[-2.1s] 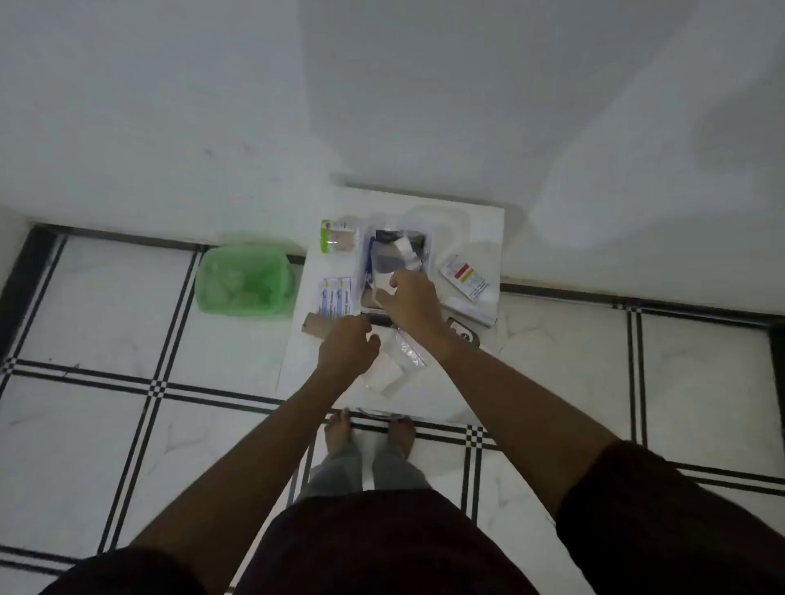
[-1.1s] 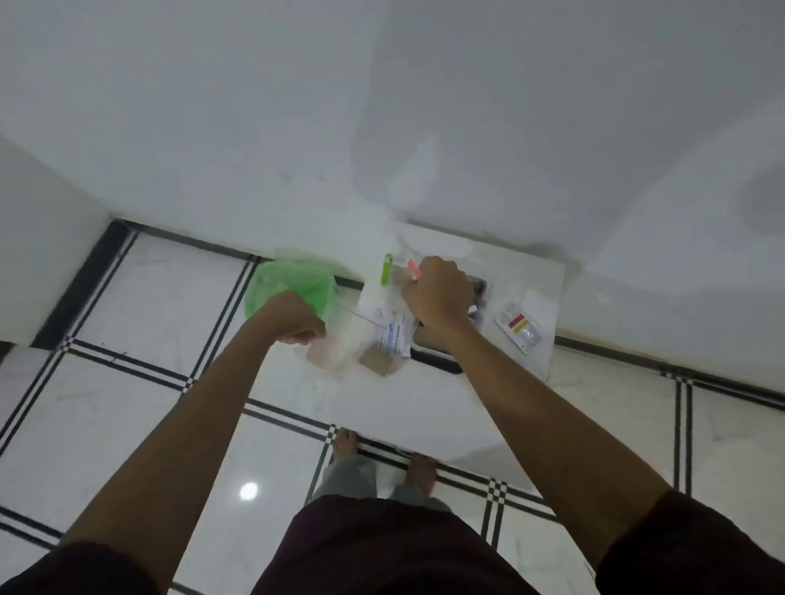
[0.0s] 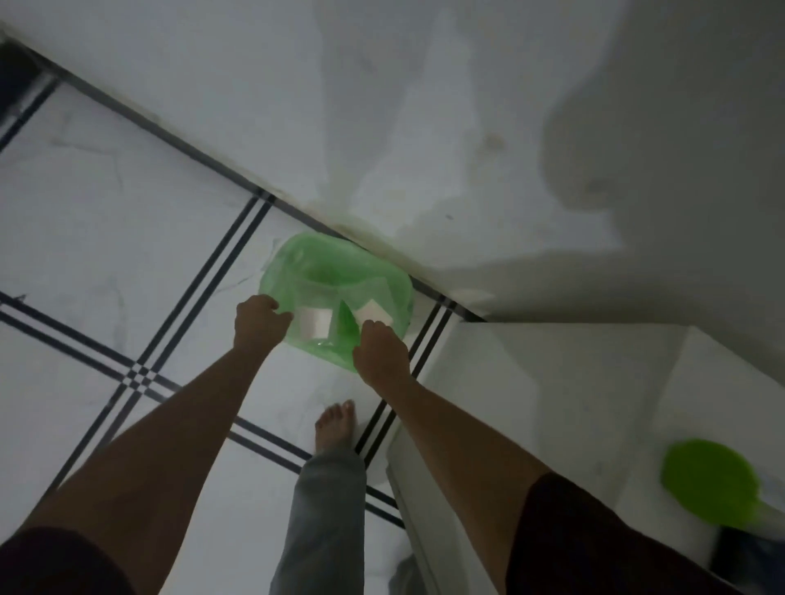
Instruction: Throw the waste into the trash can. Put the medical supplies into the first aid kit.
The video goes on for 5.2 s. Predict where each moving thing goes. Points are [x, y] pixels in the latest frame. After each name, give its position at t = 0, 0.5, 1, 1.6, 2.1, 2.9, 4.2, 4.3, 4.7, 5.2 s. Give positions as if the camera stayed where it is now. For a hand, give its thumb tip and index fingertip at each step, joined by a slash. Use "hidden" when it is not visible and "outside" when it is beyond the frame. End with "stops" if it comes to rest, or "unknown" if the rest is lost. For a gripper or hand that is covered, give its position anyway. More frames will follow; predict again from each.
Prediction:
clear plastic wrapper with pale label: [314, 315] [334, 303] stops
clear plastic wrapper with pink label: [370, 308] [391, 399] hidden hidden hidden hidden hidden hidden hidden hidden
cotton swab jar with green lid: [730, 487] [730, 487] [730, 487] [730, 487] [730, 487] [716, 481] outside outside outside outside
left hand: [295, 316]/[281, 313] [373, 400]/[361, 372] outside outside outside [714, 541]/[729, 478] outside outside outside outside
right hand: [366, 344]/[368, 336] [446, 434]/[449, 411] outside outside outside outside outside outside outside outside

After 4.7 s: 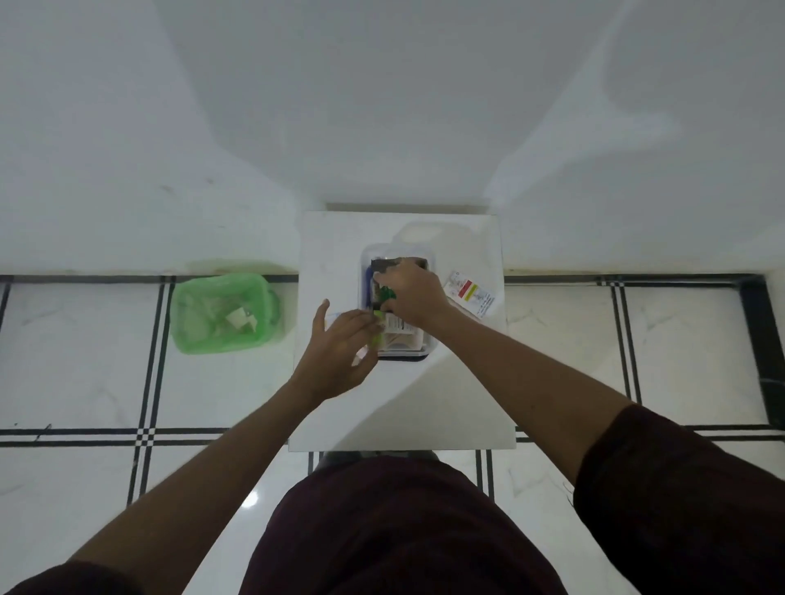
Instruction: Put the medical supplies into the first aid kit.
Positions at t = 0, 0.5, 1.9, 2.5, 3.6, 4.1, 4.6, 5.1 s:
tan bandage roll: [332, 373] [332, 373] [327, 304] [409, 276] [403, 273] stops
long white ointment box: hidden hidden [469, 309] [471, 277] [388, 284] stops
pill blister pack with red and yellow stripes: [469, 292] [469, 292] [469, 292] [469, 292] [469, 292] [462, 286] [465, 286] [462, 273]
strip of blue and white adhesive plasters: [340, 337] [340, 337] [340, 337] [340, 337] [341, 336] [344, 335] [344, 356] [343, 357]
left hand: [374, 347]/[377, 332] [327, 382]/[329, 354] [324, 321]/[320, 299] [389, 278]/[392, 274] [340, 362]/[334, 322] [339, 370]/[334, 316] [329, 351]/[320, 340] [336, 368]/[325, 349]
right hand: [386, 298]/[384, 285] [393, 307]/[389, 307] [476, 320]/[474, 306] [476, 288]/[471, 280] [406, 302]/[405, 308] [462, 299]/[471, 273] [459, 309]/[482, 278] [467, 271]/[472, 283]

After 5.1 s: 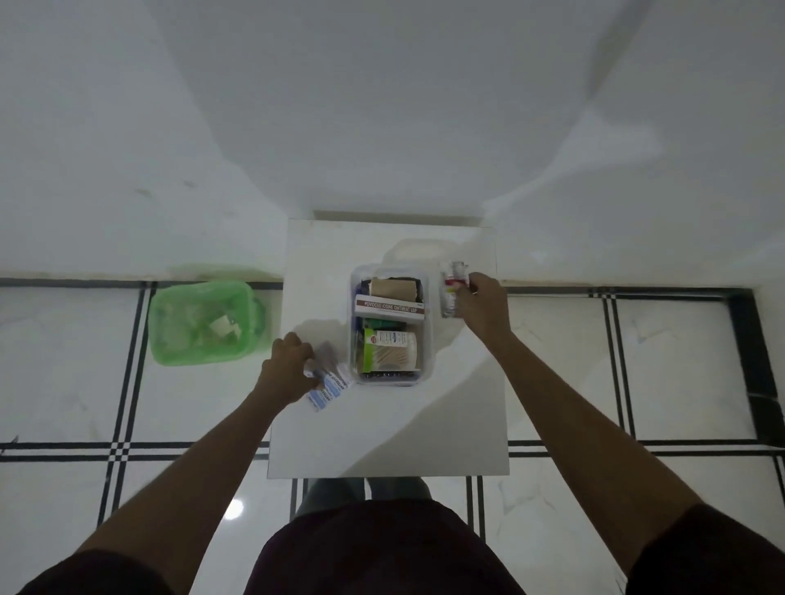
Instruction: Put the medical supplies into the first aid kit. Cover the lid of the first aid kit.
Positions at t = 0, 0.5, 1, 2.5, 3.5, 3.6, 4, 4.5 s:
pill blister pack with red and yellow stripes: [455, 288] [391, 307] [388, 330] [369, 363] stops
strip of blue and white adhesive plasters: [326, 379] [322, 389] [289, 382] [411, 410] stops
clear plastic first aid box: [389, 324] [389, 324] [389, 324] [389, 324] [345, 320] [350, 322] [360, 326] [375, 323]
black lid with first aid label: [397, 395] [397, 395] [397, 395] [397, 395] [397, 395] [415, 370] [427, 369] [445, 333]
left hand: [320, 387]/[309, 365] [315, 378]/[304, 371] [285, 365]/[275, 366] [349, 317]/[336, 296] [306, 347]/[307, 333] [312, 348]/[314, 336] [322, 352]/[323, 337] [341, 346]/[342, 335]
right hand: [460, 287]/[465, 300] [398, 302]/[408, 289] [403, 303]/[417, 297] [442, 319]/[446, 310] [427, 370]/[431, 378] [415, 366]/[430, 377] [414, 358]/[425, 363] [403, 315]/[408, 300]

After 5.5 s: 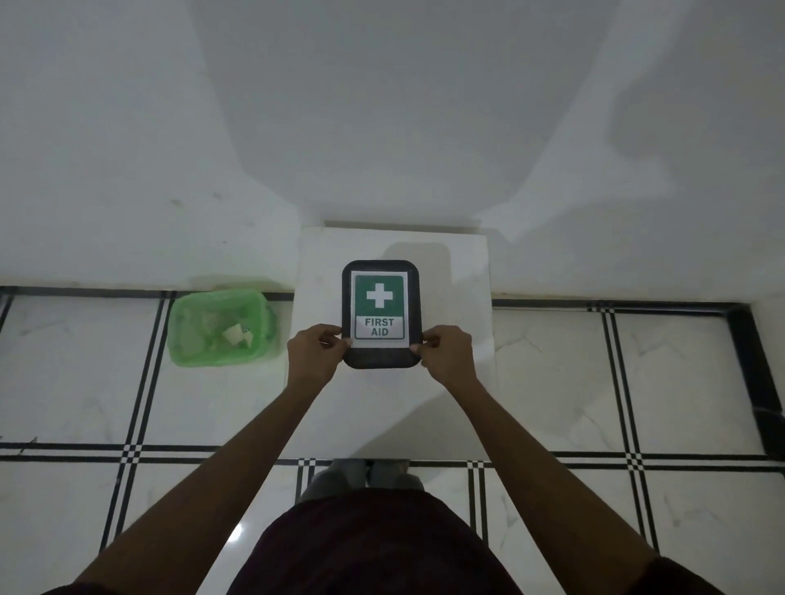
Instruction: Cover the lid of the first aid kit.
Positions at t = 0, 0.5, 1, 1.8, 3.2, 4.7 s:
black lid with first aid label: [380, 314] [382, 314] [390, 310] [388, 294] [364, 164] [346, 302]
left hand: [350, 341]/[341, 333] [350, 339]/[344, 340] [350, 343]/[343, 343] [360, 316]/[352, 286] [383, 288]/[354, 259] [365, 325]/[355, 294]
right hand: [411, 346]/[422, 340] [411, 340]/[422, 335] [408, 344]/[417, 346] [402, 310]/[419, 281] [378, 300]/[406, 264] [392, 316]/[408, 294]

